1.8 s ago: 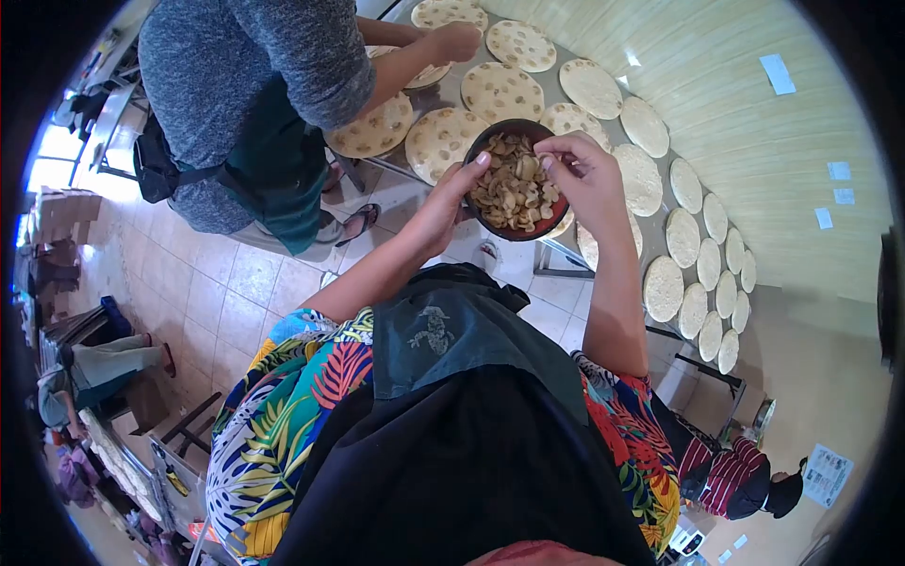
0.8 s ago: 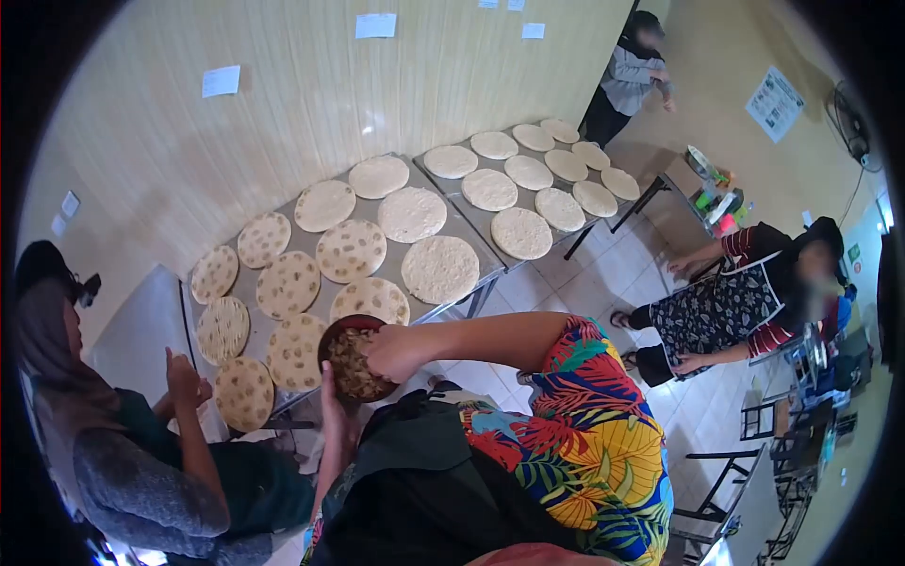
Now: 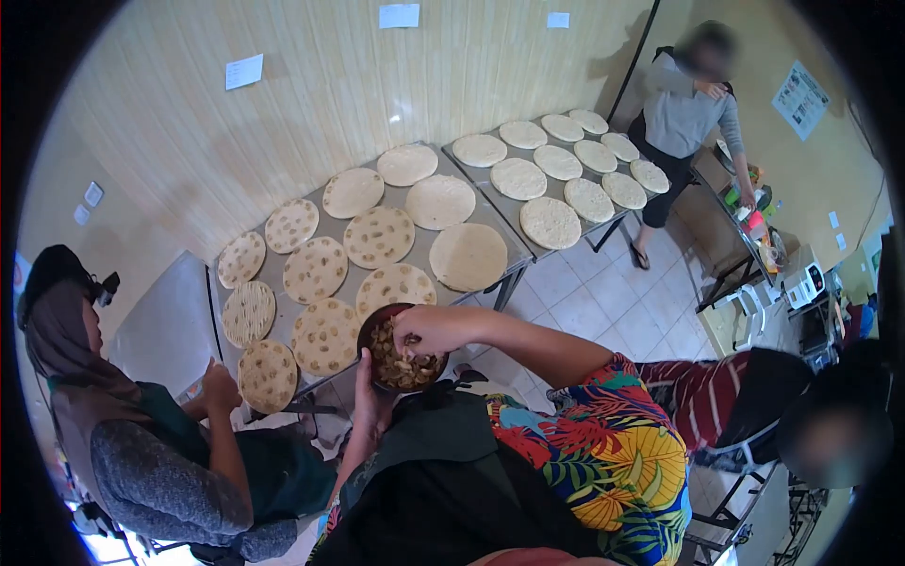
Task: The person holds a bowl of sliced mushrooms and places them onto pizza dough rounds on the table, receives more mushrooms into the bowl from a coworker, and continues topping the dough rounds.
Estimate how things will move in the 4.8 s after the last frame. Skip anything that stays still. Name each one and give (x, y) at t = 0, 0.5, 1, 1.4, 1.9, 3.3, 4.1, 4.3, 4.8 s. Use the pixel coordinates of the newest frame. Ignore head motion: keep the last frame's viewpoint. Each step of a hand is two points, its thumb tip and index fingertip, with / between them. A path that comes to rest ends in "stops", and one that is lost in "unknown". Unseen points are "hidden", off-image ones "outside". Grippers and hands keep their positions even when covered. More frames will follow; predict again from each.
red and black bowl of sliced mushrooms: (403, 348) (407, 346) (402, 345) (393, 342) (389, 341) (348, 289) (354, 276) stops
handful of mushroom slices: hidden (408, 332) (401, 328) (397, 319) (398, 315) (350, 161) (359, 159) (367, 154) (358, 150)
left hand: (362, 350)/(388, 338) (369, 347)/(395, 335) (362, 345)/(387, 336) (354, 344)/(381, 335) (354, 345)/(380, 335) (328, 301)/(336, 304) (334, 286)/(345, 291) (336, 286)/(347, 290) unknown
right hand: (415, 353)/(405, 350) (408, 328)/(400, 329) (410, 334)/(392, 322) (402, 322)/(391, 312) (398, 326)/(388, 318) (346, 164)/(345, 164) (357, 152)/(355, 153) (362, 149)/(361, 150) (357, 147)/(354, 145)

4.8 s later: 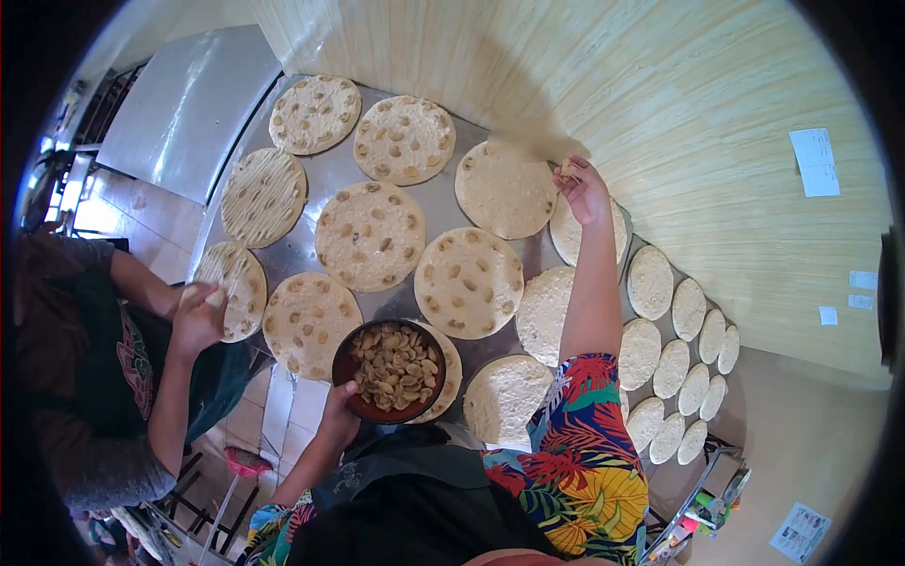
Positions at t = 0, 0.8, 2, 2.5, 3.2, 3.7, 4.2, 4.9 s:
red and black bowl of sliced mushrooms: (390, 370) (380, 373) (382, 379) (378, 385) (367, 381) (370, 381) (368, 381) (374, 373)
handful of mushroom slices: (567, 170) (559, 180) (533, 177) (471, 182) (470, 184) (466, 205) (499, 209) hidden
right hand: (569, 166)/(570, 157) (560, 172)/(560, 172) (529, 176)/(530, 166) (473, 182)/(468, 178) (473, 187)/(467, 183) (474, 208)/(470, 208) (497, 207)/(495, 199) (487, 220)/(485, 217)

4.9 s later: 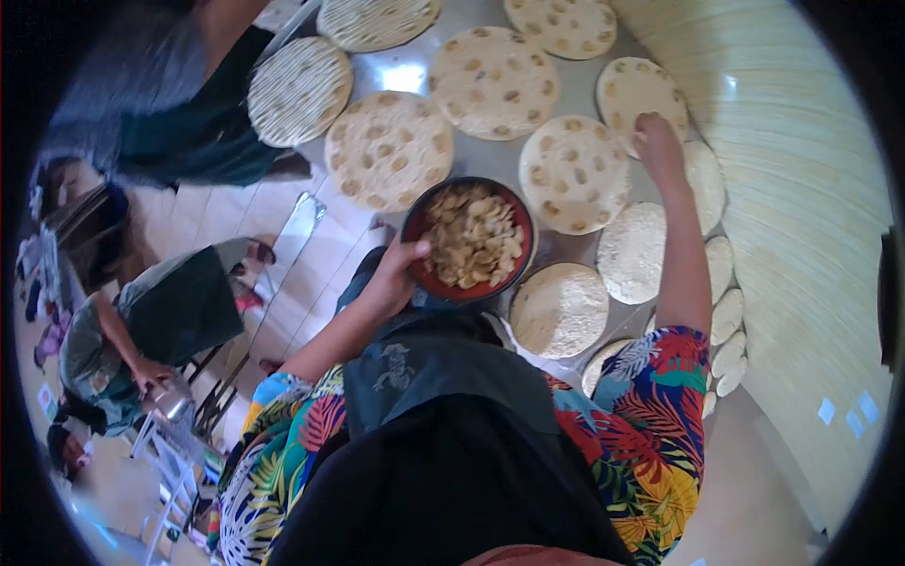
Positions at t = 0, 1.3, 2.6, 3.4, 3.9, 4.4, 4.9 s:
red and black bowl of sliced mushrooms: (468, 238) (554, 185) (481, 166) (488, 167) (494, 190) (506, 191) (496, 181)
left hand: (422, 240)/(440, 222) (531, 163)/(520, 167) (439, 149)/(449, 150) (458, 149)/(461, 149) (464, 172)/(467, 168) (475, 172)/(470, 166) (459, 165)/(463, 158)
right hand: (639, 131)/(637, 127) (544, 205)/(540, 191) (623, 94)/(623, 95) (507, 193)/(507, 181) (512, 199)/(512, 194) (643, 141)/(640, 145) (638, 140)/(640, 137)

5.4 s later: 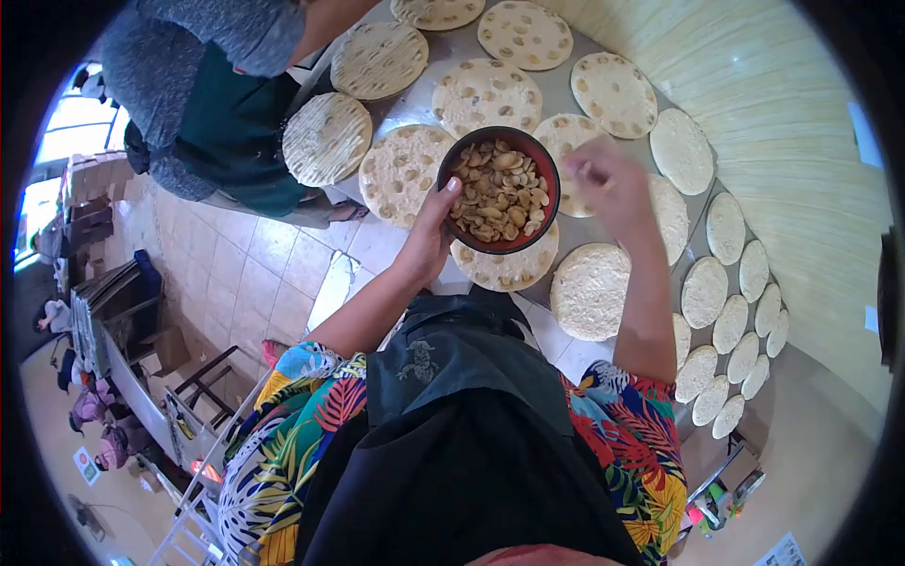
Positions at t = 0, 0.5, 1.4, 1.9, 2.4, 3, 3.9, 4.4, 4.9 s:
red and black bowl of sliced mushrooms: (498, 190) (434, 235) (487, 175) (481, 174) (474, 178) (468, 156) (441, 195) (448, 206) (459, 187)
left hand: (453, 181)/(473, 173) (391, 232)/(410, 214) (444, 166)/(453, 159) (443, 166)/(449, 161) (434, 172)/(440, 167) (430, 150)/(442, 149) (392, 189)/(419, 177) (399, 200)/(420, 186) (413, 182)/(426, 173)
right hand: (573, 173)/(571, 162) (456, 272)/(461, 260) (641, 92)/(643, 93) (637, 99)/(642, 102) (624, 82)/(626, 85) (469, 190)/(468, 177) (475, 193)/(461, 169) (526, 178)/(524, 155) (622, 102)/(625, 94)

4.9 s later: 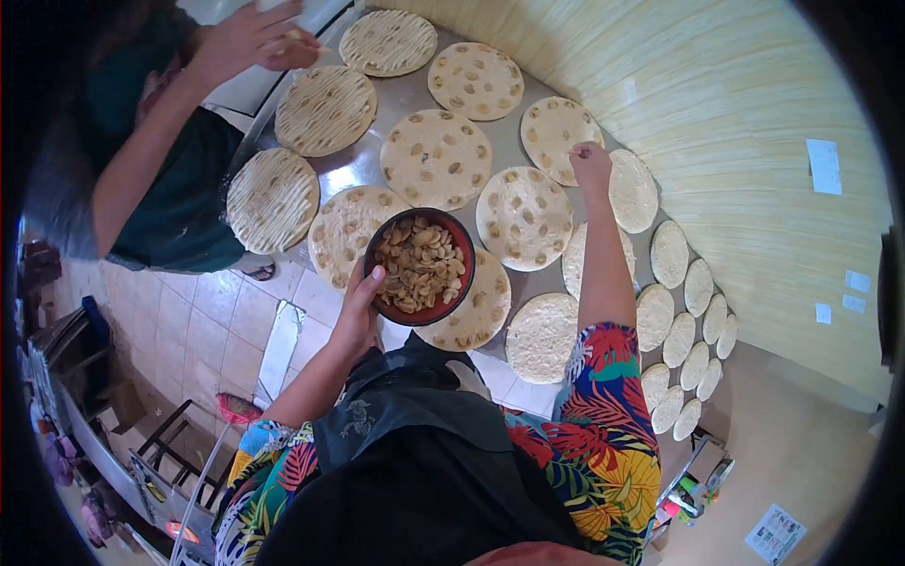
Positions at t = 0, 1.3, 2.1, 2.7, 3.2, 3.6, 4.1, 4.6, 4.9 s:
red and black bowl of sliced mushrooms: (420, 266) (413, 248) (420, 243) (430, 242) (434, 231) (427, 236) (426, 235) (424, 238) (402, 278)
left hand: (375, 267)/(384, 249) (371, 252)/(382, 235) (382, 239)/(393, 228) (399, 240)/(402, 232) (398, 229)/(401, 220) (391, 235)/(392, 225) (389, 235)/(390, 224) (383, 239)/(396, 231) (352, 280)/(375, 257)
right hand: (571, 154)/(573, 145) (531, 134)/(529, 128) (435, 235)/(428, 219) (414, 227)/(420, 218) (534, 144)/(535, 140) (556, 117)/(558, 118) (580, 120)/(579, 117) (590, 115)/(596, 114) (556, 205)/(555, 202)

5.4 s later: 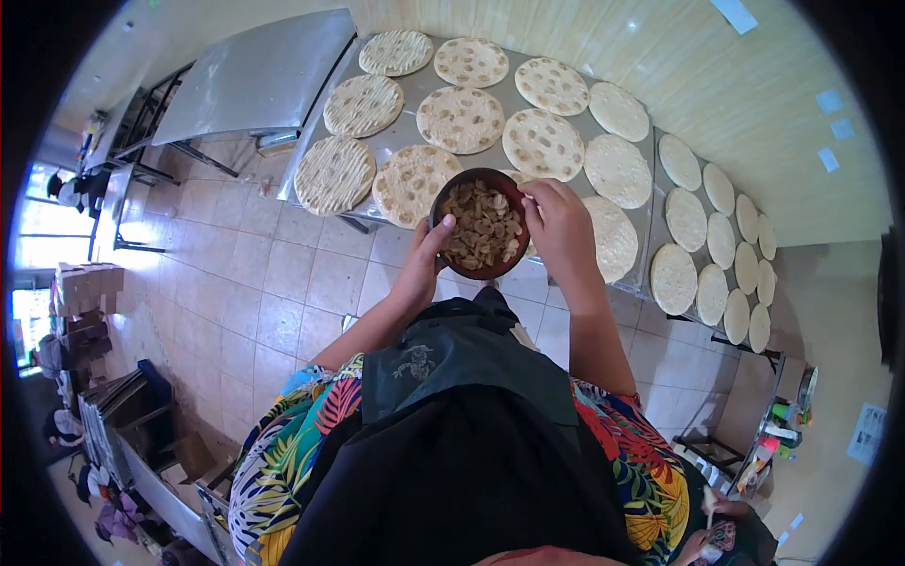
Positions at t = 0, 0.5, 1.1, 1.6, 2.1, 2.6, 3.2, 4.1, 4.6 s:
red and black bowl of sliced mushrooms: (481, 224) (506, 241) (571, 213) (558, 221) hidden hidden (569, 200) (633, 182) (630, 187)
left hand: (445, 219)/(451, 212) (475, 234)/(478, 225) (546, 207)/(540, 204) (538, 217)/(531, 218) unknown
right hand: (527, 206)/(523, 191) (535, 237)/(527, 220) (632, 174)/(626, 164) (638, 93)/(636, 90) (625, 84)/(624, 86) (641, 98)/(639, 94) (620, 122)/(621, 120) (646, 198)/(640, 181) (656, 174)/(648, 174)

